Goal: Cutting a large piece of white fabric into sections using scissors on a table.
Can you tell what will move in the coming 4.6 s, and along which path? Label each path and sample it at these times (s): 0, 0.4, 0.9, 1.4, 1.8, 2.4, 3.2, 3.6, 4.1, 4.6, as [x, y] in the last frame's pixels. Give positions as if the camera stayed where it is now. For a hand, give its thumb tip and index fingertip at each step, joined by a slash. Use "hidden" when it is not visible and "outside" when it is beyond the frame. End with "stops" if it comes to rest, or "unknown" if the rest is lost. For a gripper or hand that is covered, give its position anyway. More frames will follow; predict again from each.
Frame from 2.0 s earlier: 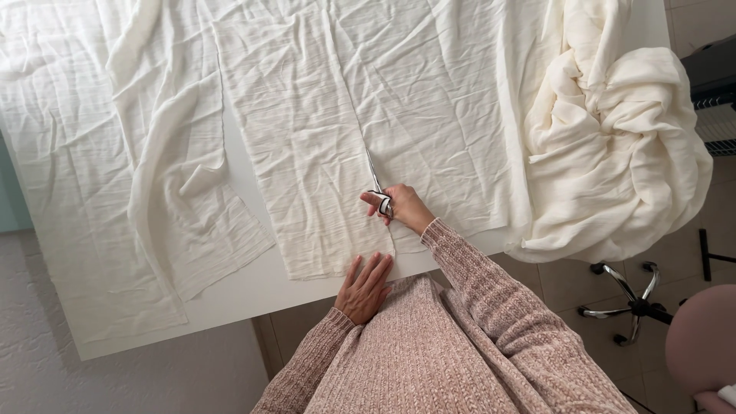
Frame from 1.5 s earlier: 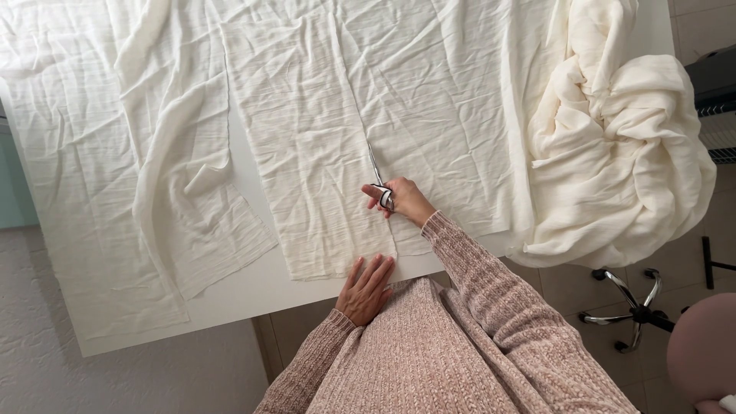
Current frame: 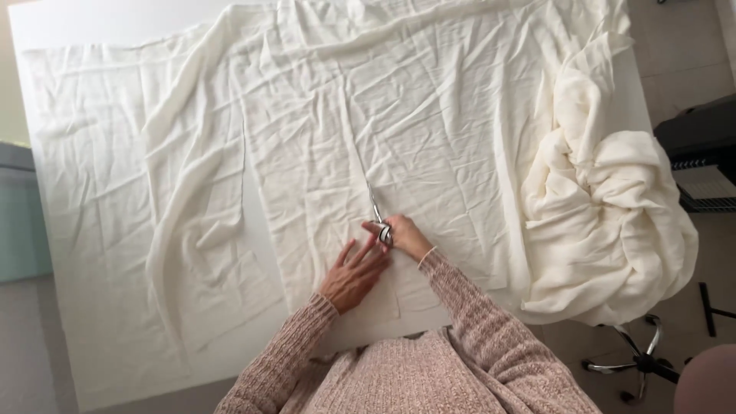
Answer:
metal scissors: [379, 220] [378, 222] [373, 209] [373, 199] [371, 191] [368, 178] [361, 163] [360, 159] [357, 149] [355, 143]
right hand: [364, 225]/[374, 241] [359, 224]/[368, 241] [354, 210]/[365, 225] [354, 196]/[361, 207] [350, 186]/[361, 202] [346, 172]/[358, 190] [339, 156]/[351, 175] [337, 151]/[348, 165] [333, 138]/[345, 158] [331, 130]/[342, 146]

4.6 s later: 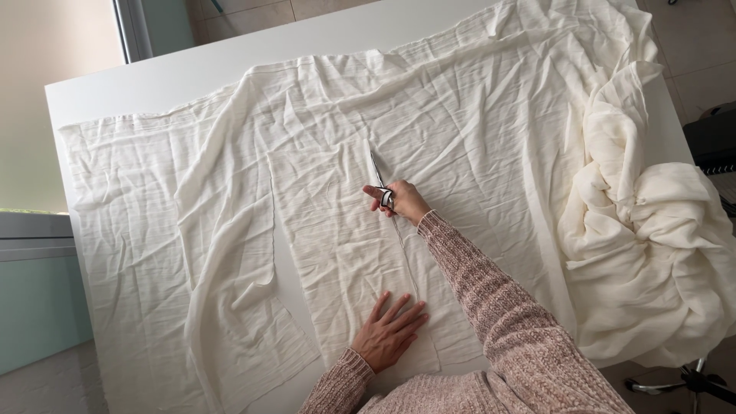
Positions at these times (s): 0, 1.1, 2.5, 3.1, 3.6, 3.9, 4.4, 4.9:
metal scissors: [382, 187] [380, 171] [456, 82] [384, 36] [394, 86] stops
rectangular white fabric piece: [346, 259] [346, 259] [346, 259] [352, 232] [359, 274] [409, 400] outside outside
large white fabric sheet: [439, 195] [439, 195] [429, 185] [413, 194] stops
left hand: [416, 336]/[426, 313] [415, 342]/[424, 319] [293, 131]/[284, 112] [305, 156]/[296, 147] [364, 290]/[351, 308] outside outside outside
right hand: [365, 192]/[376, 205] [365, 177]/[374, 190] [439, 95]/[461, 73] [400, 54]/[386, 34] [408, 277]/[405, 215] [432, 371]/[424, 336] outside outside

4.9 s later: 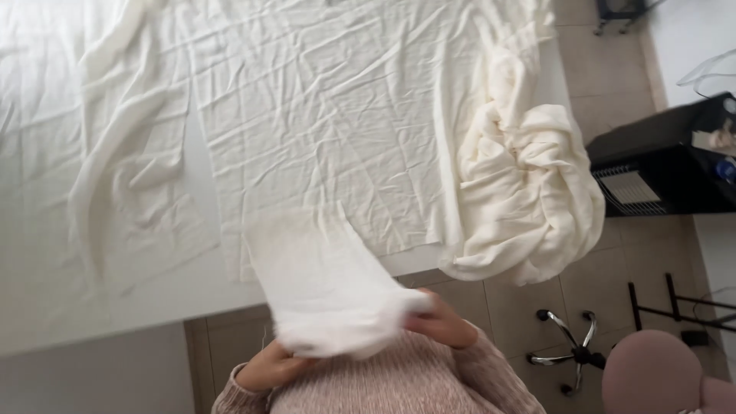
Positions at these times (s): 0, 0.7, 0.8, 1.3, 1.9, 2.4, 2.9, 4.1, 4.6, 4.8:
rectangular white fabric piece: [328, 287] [521, 197] [511, 190] [512, 203] [561, 193] [435, 189] [407, 178] outside [352, 134] [355, 157]
large white fabric sheet: [328, 115] [323, 134] [314, 131] [318, 131] [318, 128] [268, 151] stops
left hand: [320, 358]/[314, 357] [352, 217]/[346, 190] [347, 216]/[342, 189] [343, 218]/[338, 190] [283, 222]/[260, 199] [323, 230]/[376, 208] [372, 172]/[368, 160] outside [325, 155]/[327, 150] [335, 210]/[337, 207]
right hand: [410, 327]/[407, 328] [500, 187]/[508, 186] [493, 191]/[500, 194] [497, 200]/[505, 192] [591, 176]/[596, 166] [468, 135]/[460, 138] [469, 153]/[462, 139] outside [406, 144]/[400, 136] [408, 195]/[407, 189]

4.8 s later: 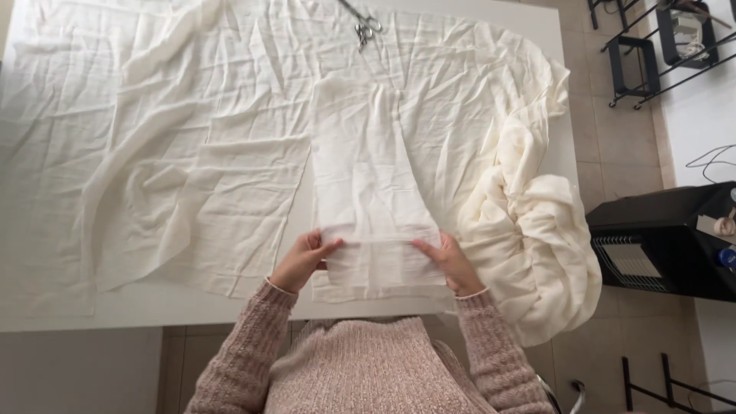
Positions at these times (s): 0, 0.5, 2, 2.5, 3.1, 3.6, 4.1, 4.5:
rectangular white fabric piece: [368, 190] [364, 184] [354, 211] [347, 201] [347, 200] [346, 199] [353, 195] [351, 162]
left hand: [340, 239]/[341, 236] [344, 258]/[338, 249] [328, 275]/[321, 275] [314, 294]/[300, 284] [310, 297]/[296, 282] [310, 299]/[296, 285] [376, 268]/[385, 245] [328, 193]/[335, 168]
right hand: [416, 238]/[415, 232] [403, 249]/[404, 240] [409, 268]/[423, 243] [388, 281]/[397, 258] [390, 284]/[396, 261] [393, 290]/[396, 264] [414, 164]/[417, 155] [352, 82]/[358, 56]

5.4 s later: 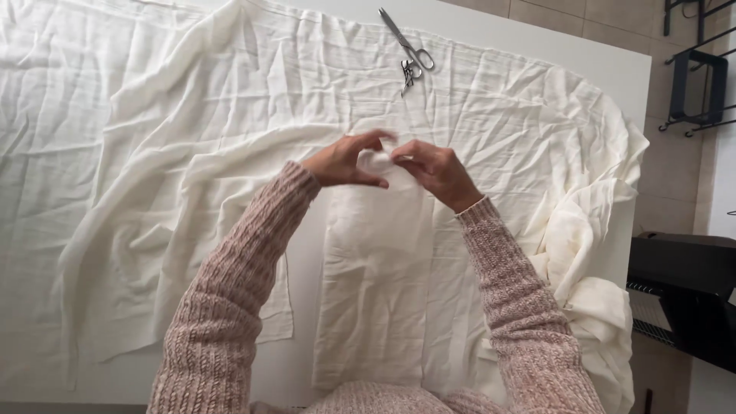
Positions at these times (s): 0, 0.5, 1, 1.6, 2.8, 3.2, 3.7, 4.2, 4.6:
metal scissors: [408, 51] [408, 51] [408, 51] [408, 51] [481, 54] [466, 358] [407, 363] [438, 289] [438, 301]
rectangular white fabric piece: [377, 259] [380, 257] [378, 251] [373, 255] [355, 265] stops
left hand: [388, 189]/[393, 142] [374, 159]/[379, 140] [357, 135]/[366, 113] [353, 126]/[358, 111] [418, 191]/[421, 152] [433, 227]/[441, 186] [411, 270]/[418, 239] [334, 298]/[340, 274] [333, 297]/[332, 266]
right hand: [396, 163]/[393, 155] [432, 173]/[442, 170] [435, 157]/[439, 152] [437, 154]/[440, 147] [492, 63]/[505, 49] [479, 366]/[470, 360] [424, 395]/[419, 391] [425, 341]/[440, 321] [312, 317]/[335, 285]

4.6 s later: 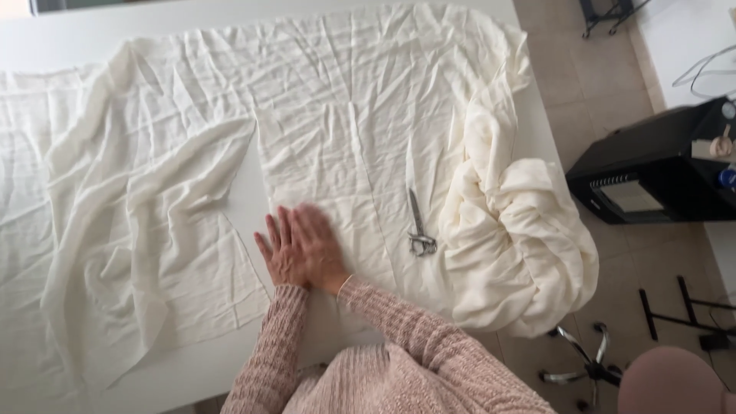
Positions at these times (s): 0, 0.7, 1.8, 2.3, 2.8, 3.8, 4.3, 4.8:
rectangular white fabric piece: [328, 219] [328, 219] [330, 209] [330, 206] [330, 214] [333, 201] [331, 213] [331, 213]
left hand: [306, 235]/[293, 208] [313, 258]/[307, 228] [300, 175]/[287, 148] [301, 170]/[285, 143] [295, 160]/[282, 136] [299, 133]/[283, 107] [302, 132]/[282, 106] [358, 141]/[348, 110]
right hand: [283, 245]/[291, 211] [290, 267]/[293, 231] [355, 173]/[370, 158] [358, 156]/[365, 154] [356, 137]/[364, 138] [345, 105]/[355, 103] [383, 105]/[390, 95] [412, 212]/[425, 206]

